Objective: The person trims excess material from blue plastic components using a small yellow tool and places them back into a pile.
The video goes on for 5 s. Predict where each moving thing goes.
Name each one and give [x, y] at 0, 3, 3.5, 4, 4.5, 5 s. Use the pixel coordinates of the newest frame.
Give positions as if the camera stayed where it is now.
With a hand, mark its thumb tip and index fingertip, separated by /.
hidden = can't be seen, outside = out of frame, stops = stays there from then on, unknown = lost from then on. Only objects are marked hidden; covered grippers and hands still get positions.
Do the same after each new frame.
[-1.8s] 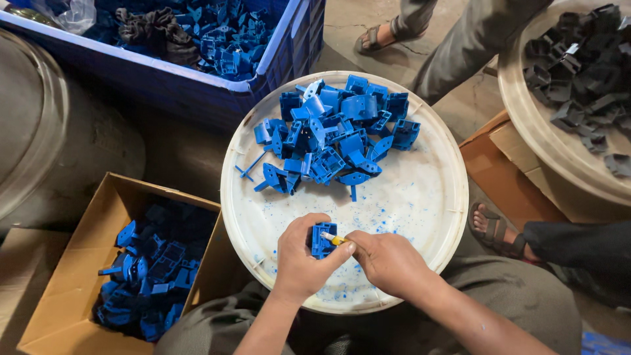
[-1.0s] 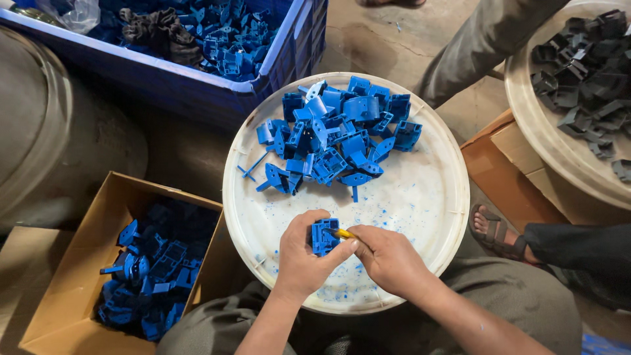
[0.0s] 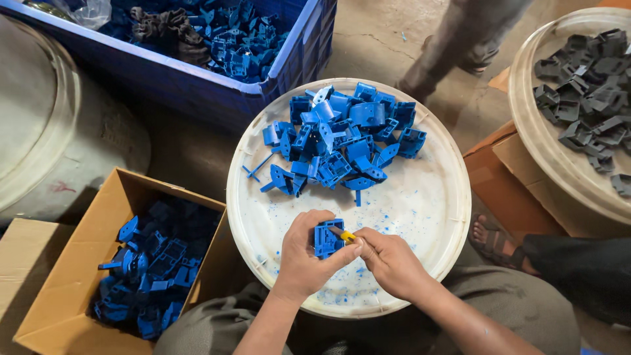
right hand: [355, 244]/[356, 250] [376, 192]/[372, 187] [359, 241]/[354, 232] [356, 246]/[354, 230] stops

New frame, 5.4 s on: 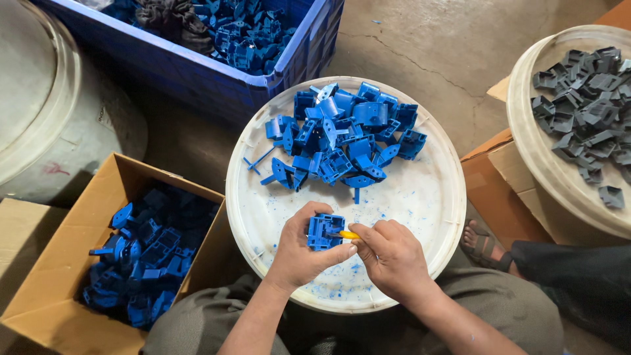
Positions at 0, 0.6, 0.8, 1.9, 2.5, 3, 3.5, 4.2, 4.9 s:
small yellow knife: [348, 235] [347, 236] [347, 236] [344, 248] [347, 247] [350, 249] [349, 247] [344, 247] [348, 244]
left hand: [354, 250]/[337, 224] [352, 250]/[336, 224] [352, 251]/[335, 225] [347, 260]/[337, 229] [345, 264]/[339, 232] stops
right hand: [354, 243]/[353, 227] [353, 243]/[353, 228] [354, 244]/[353, 228] [353, 250]/[355, 257] [355, 254]/[352, 238] [356, 258]/[354, 241] [355, 257]/[355, 239] [353, 255]/[351, 237] [356, 250]/[353, 241]

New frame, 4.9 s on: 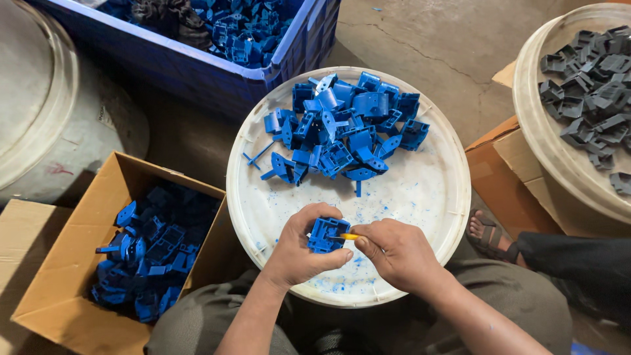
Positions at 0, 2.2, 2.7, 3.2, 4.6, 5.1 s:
small yellow knife: [349, 237] [362, 216] [350, 213] [349, 231] [357, 233] [356, 230]
blue plastic housing: [327, 236] [332, 223] [321, 219] [316, 230] [321, 235] [322, 222]
right hand: [356, 242]/[353, 233] [349, 231]/[344, 208] [352, 227]/[346, 208] [354, 240]/[342, 219] [358, 237]/[359, 233] [357, 229]/[350, 237]

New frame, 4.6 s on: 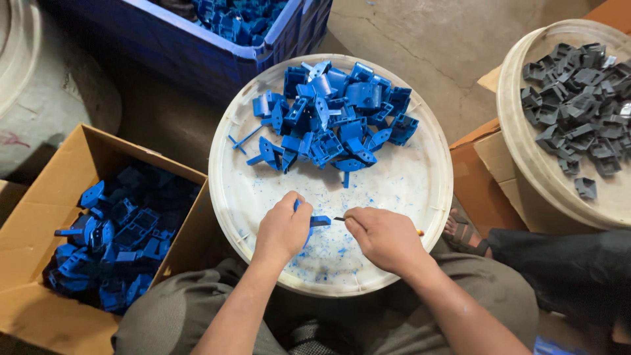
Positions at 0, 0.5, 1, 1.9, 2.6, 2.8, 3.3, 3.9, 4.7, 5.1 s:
small yellow knife: [347, 220] [346, 217] [347, 214] [353, 225] [347, 228] [351, 228] [347, 229] [358, 223] [414, 152] [420, 135]
blue plastic housing: [310, 221] [314, 206] [317, 209] [316, 225] [317, 233] [320, 232] [317, 237] [326, 221] hidden hidden
blue plastic housing: [402, 129] [402, 129] [402, 129] [402, 129] [402, 129] [402, 129] [402, 129] [402, 129] [402, 129] [401, 143]
left hand: [305, 205]/[303, 207] [319, 205]/[312, 185] [323, 206]/[317, 189] [320, 208]/[317, 200] [323, 219]/[319, 214] [326, 216]/[323, 211] [322, 219]/[320, 216] [329, 206]/[319, 199] [349, 217]/[334, 192] [337, 235]/[327, 203]
right hand: [348, 223]/[349, 220] [348, 216]/[340, 223] [347, 214]/[342, 221] [342, 229]/[342, 220] [328, 239]/[348, 233] [330, 236]/[351, 231] [328, 240]/[347, 238] [346, 227]/[359, 230] [393, 161]/[403, 142] [407, 140]/[418, 127]

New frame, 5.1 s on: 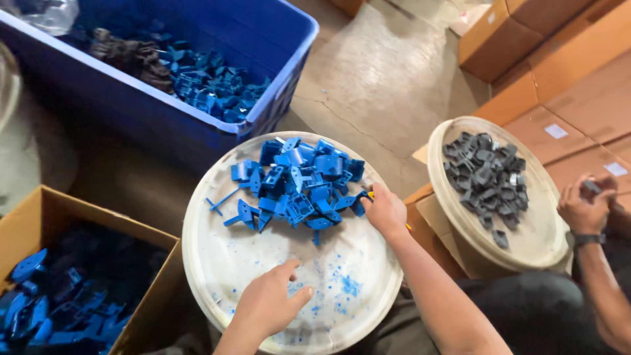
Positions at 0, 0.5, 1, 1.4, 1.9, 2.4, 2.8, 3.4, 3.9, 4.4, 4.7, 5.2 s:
small yellow knife: [373, 196] [365, 264] [353, 298] [348, 298] [326, 308] [335, 306] [334, 309] [330, 311] [330, 322] [333, 329] [335, 301] [336, 301]
blue plastic housing: [360, 204] [350, 282] [344, 305] [336, 306] [320, 317] [327, 316] [325, 318] [323, 321] [320, 319] [321, 316] [320, 308] [296, 306]
left hand: [310, 292]/[298, 261] [331, 292]/[322, 257] [323, 298]/[326, 290] [318, 285]/[319, 283] [305, 280]/[306, 287] [310, 280]/[307, 284] [310, 281]/[305, 285] [312, 284]/[307, 288] [309, 283]/[306, 286] [306, 281]/[304, 284] [295, 280]/[301, 284] [281, 277]/[285, 285]
right hand: [363, 201]/[370, 190] [355, 276]/[365, 270] [347, 304]/[337, 297] [351, 301]/[337, 291] [327, 317]/[321, 305] [315, 349]/[326, 304] [314, 350]/[329, 311] [311, 349]/[332, 316] [309, 346]/[336, 329] [312, 338]/[330, 332] [326, 304]/[328, 307] [328, 292]/[323, 299]

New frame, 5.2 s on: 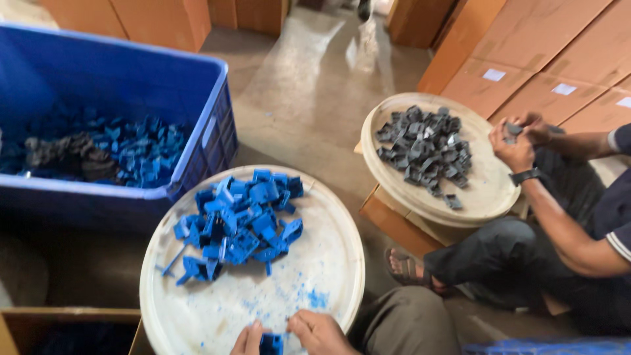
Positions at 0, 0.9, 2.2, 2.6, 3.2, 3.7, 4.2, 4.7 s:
small yellow knife: [297, 333] [294, 336] [297, 335] [296, 339] [296, 351] [298, 337] [294, 340] [297, 345]
left hand: [259, 316]/[266, 322] [265, 324]/[273, 335] [256, 323]/[268, 342] [263, 325]/[270, 345] [265, 325]/[271, 345] [261, 332]/[262, 335] [266, 344]/[264, 338] [268, 345]/[265, 338]
right hand: [292, 324]/[291, 331] outside/[296, 341] outside/[298, 339] outside/[297, 341] outside outside/[296, 341] outside/[298, 346] outside/[304, 351]

